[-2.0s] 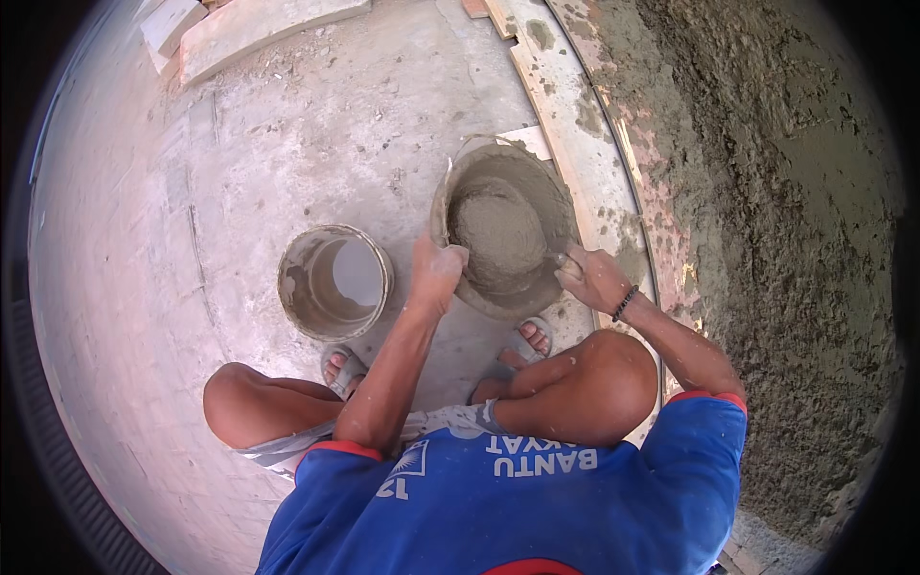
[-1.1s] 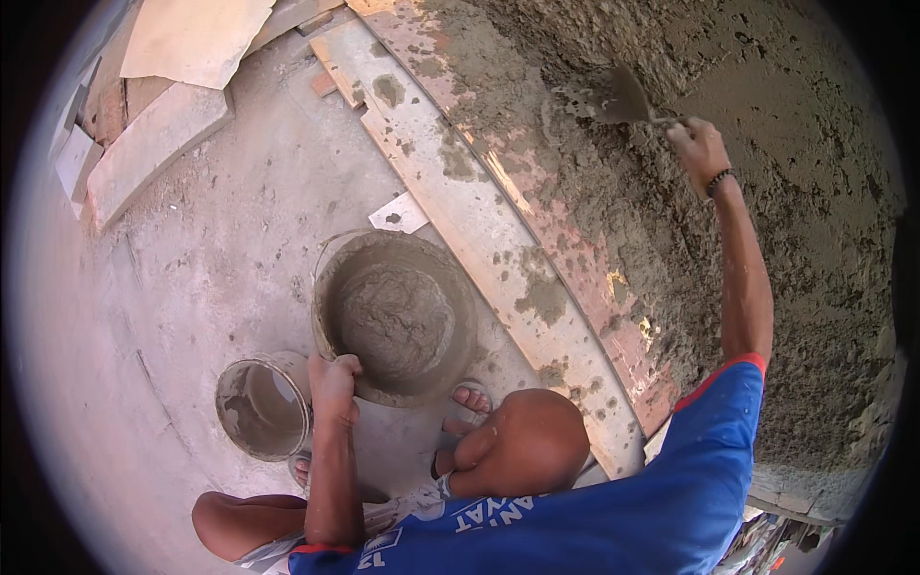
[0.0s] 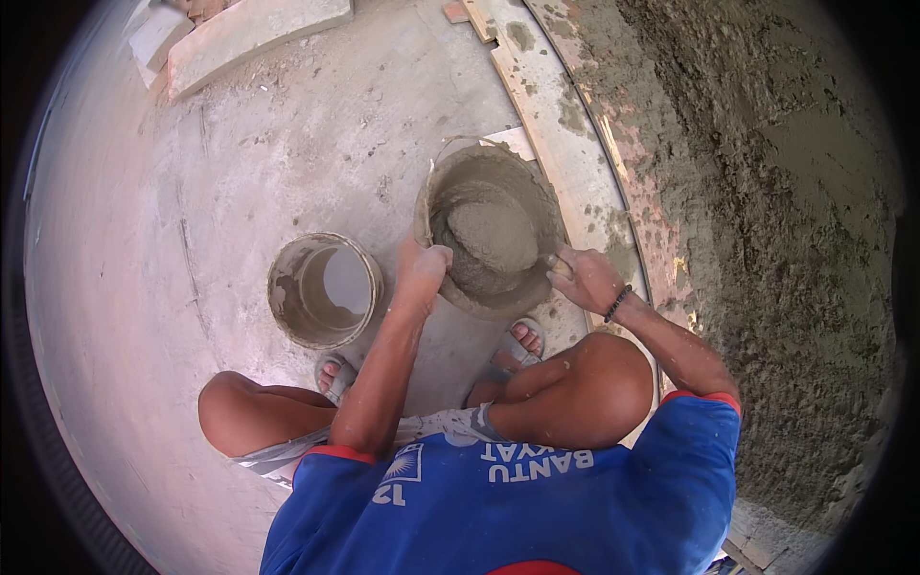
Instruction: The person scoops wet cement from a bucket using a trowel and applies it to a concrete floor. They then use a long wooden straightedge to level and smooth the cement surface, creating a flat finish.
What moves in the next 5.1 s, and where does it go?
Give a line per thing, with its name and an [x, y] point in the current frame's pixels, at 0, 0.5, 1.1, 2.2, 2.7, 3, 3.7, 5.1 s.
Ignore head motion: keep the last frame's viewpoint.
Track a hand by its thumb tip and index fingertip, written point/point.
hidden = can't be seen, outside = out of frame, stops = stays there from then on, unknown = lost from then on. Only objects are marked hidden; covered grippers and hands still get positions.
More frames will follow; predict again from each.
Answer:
wooden-handled trowel: [506, 243] [568, 138] [738, 107] [535, 178] [723, 23] [692, 76] [503, 249] [653, 91]
right hand: [551, 278]/[551, 258] [631, 183]/[631, 154] [745, 133]/[745, 134] [596, 214]/[602, 188] [739, 49]/[742, 53] [721, 113]/[717, 110] [547, 278]/[548, 257] [691, 135]/[689, 119]

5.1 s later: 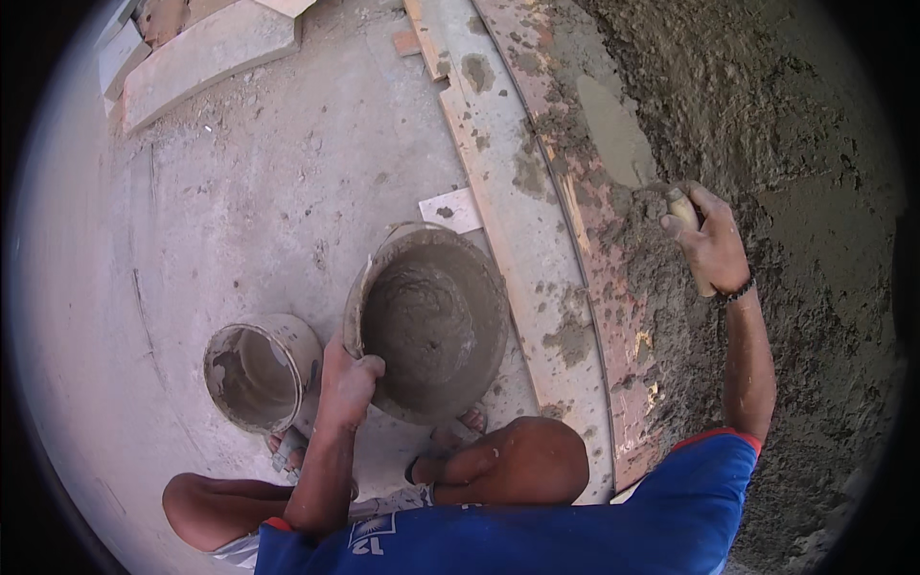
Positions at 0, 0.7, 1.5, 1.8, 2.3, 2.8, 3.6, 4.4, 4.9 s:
large bucket of wet cement: [427, 323] [413, 328] [417, 320] [420, 320] [420, 323] [421, 330] [408, 319] [425, 333] [421, 334]
wooden-handled trowel: [628, 155] [432, 347] [465, 87] outside [506, 206] [435, 336] [676, 60] [491, 295] [429, 339]
left hand: [377, 366]/[376, 313] [373, 359]/[373, 314] [366, 365]/[365, 316] [373, 370]/[368, 322] [368, 369]/[362, 317] [379, 357]/[374, 307] [355, 357]/[353, 315] [385, 361]/[381, 313] [379, 358]/[372, 312]
right hand: [669, 216]/[669, 193] [478, 372]/[478, 351] [567, 142]/[574, 108] [655, 10]/[658, 19] [589, 234]/[580, 198] [487, 366]/[481, 344] [773, 181]/[746, 129] [540, 342]/[533, 321] [472, 378]/[467, 352]

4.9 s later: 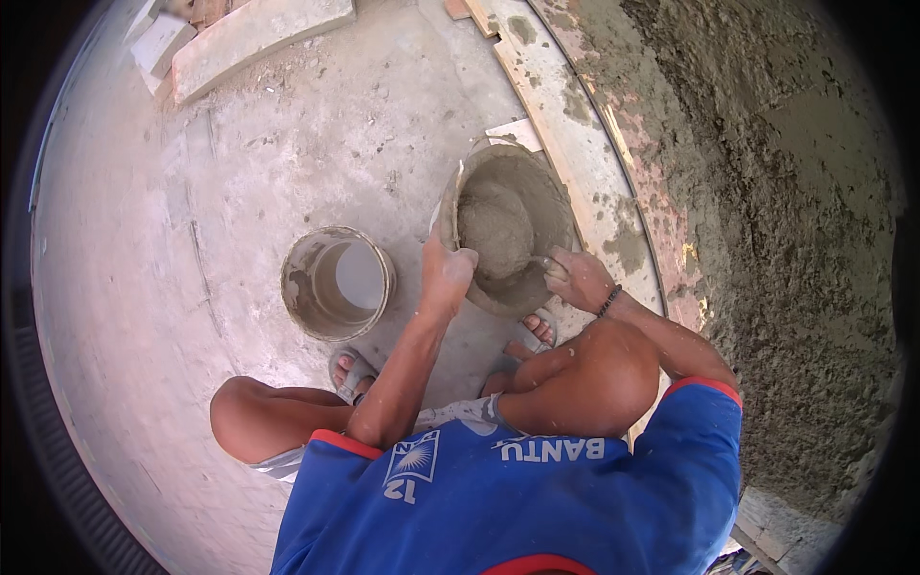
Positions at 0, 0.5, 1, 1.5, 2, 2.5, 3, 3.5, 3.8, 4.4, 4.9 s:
large bucket of wet cement: [506, 229] [507, 224] [498, 224] [509, 225] [506, 232] [509, 223] [498, 219] [514, 225] [512, 226] [503, 222] [532, 194]
wooden-handled trowel: [509, 244] [552, 222] [798, 155] [573, 199] [510, 262] [590, 186] [791, 63] [690, 170] [548, 201] [513, 235] [689, 35]
left hand: [469, 252]/[460, 213] [459, 249]/[463, 224] [448, 255]/[447, 232] [471, 250]/[468, 216] [476, 254]/[465, 210] [462, 249]/[459, 216] [452, 248]/[450, 211] [476, 244]/[474, 208] [474, 248]/[466, 204] [461, 243]/[459, 207] [476, 241]/[467, 205]
right hand: [549, 278]/[543, 256] [597, 262]/[601, 234] [805, 197]/[806, 192] [633, 235]/[621, 206] [542, 286]/[540, 267] [630, 243]/[637, 215] [848, 143]/[836, 137] [732, 230]/[732, 207] [598, 238]/[592, 223] [555, 272]/[557, 252] [765, 141]/[768, 97]

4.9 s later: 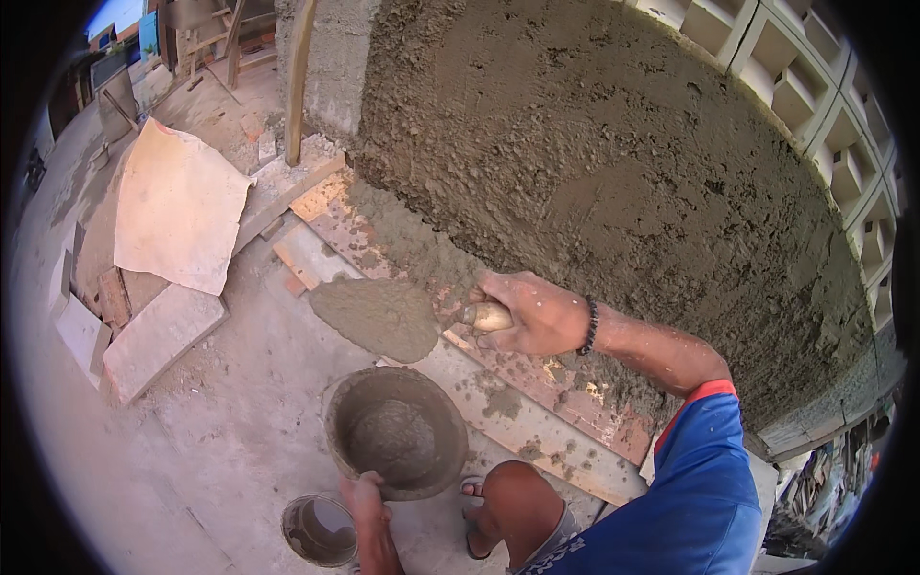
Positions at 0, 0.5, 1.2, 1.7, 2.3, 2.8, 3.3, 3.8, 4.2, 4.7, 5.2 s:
large bucket of wet cement: [395, 433] [421, 442] [566, 296] [496, 245] [312, 344] [444, 368] [557, 439] [509, 450] [453, 459] [449, 457] [476, 461]
wooden-handled trowel: [402, 318] [681, 88] [562, 381] [528, 299] [491, 38] [574, 270] [566, 460] [514, 450] [506, 425] [636, 271] [491, 425]
left hand: [378, 481]/[364, 458] [386, 498]/[370, 464] [537, 375]/[481, 295] [400, 365]/[366, 262] [225, 439]/[225, 353] [363, 453]/[349, 374] [520, 497]/[484, 416] [474, 497]/[453, 453] [417, 495]/[405, 466] [419, 492]/[406, 466] [456, 479]/[445, 445]
right hand: [487, 341]/[478, 302] [709, 125]/[708, 121] [640, 387]/[610, 365] [656, 335]/[637, 296] [604, 41]/[589, 60] [687, 278]/[649, 249] [622, 466]/[597, 442] [579, 463]/[564, 439] [579, 430]/[568, 402] [659, 296]/[658, 285] [533, 429]/[530, 421]

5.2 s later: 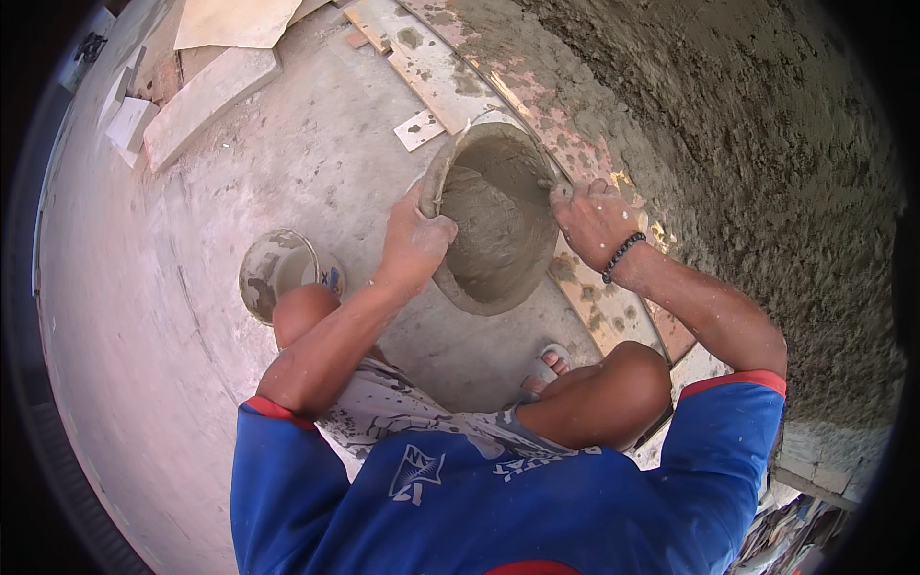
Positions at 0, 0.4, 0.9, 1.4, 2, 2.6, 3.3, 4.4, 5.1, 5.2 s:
large bucket of wet cement: [489, 216] [490, 226] [493, 206] [465, 202] [462, 215] [493, 213] [487, 193] [488, 197] [501, 207] [498, 207]
wooden-handled trowel: [526, 187] [491, 266] [517, 211] [537, 183] [748, 136] [523, 211] [519, 188] [655, 165] [510, 253] [510, 248]
left hand: [452, 228]/[456, 181] [453, 229]/[459, 180] [441, 217]/[445, 177] [409, 224]/[407, 177] [414, 233]/[412, 195] [458, 225]/[464, 174] [439, 210]/[441, 163] [435, 215]/[436, 169] [464, 222]/[470, 173] [462, 219]/[468, 169]
right hand: [579, 215]/[577, 203] [524, 281]/[522, 259] [570, 247]/[571, 219] [600, 233]/[600, 197] [769, 178]/[772, 169] [562, 239]/[559, 224] [573, 225]/[578, 200] [699, 217]/[694, 187] [531, 266]/[529, 244] [527, 262]/[526, 240]

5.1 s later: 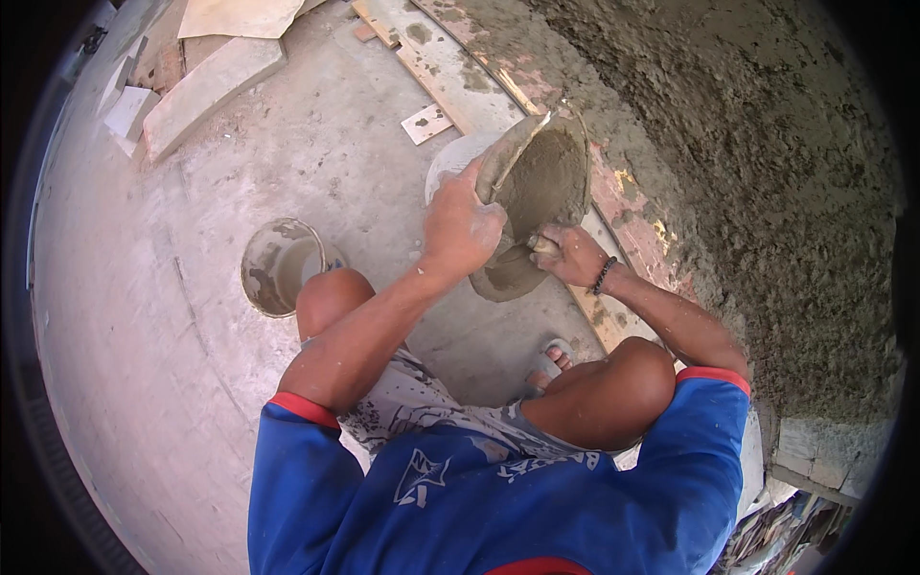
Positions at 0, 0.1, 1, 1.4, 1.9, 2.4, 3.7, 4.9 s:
large bucket of wet cement: [519, 198] [516, 198] [507, 202] [503, 204] [512, 218] [518, 230] [564, 211] [547, 183]
wooden-handled trowel: [520, 246] [521, 241] [664, 178] [750, 187] [729, 142] [692, 114] [570, 198] [708, 170]
left hand: [483, 211]/[489, 164] [481, 209]/[486, 160] [454, 215]/[453, 172] [447, 219]/[445, 178] [453, 233]/[453, 185] [468, 242]/[470, 197] [527, 221]/[541, 172] [499, 178]/[504, 136]
right hand: [542, 259]/[540, 238] [538, 255]/[537, 234] [715, 213]/[712, 212] [767, 225]/[765, 223] [743, 168]/[748, 179] [729, 171]/[736, 152] [607, 240]/[611, 228] [763, 205]/[756, 200]

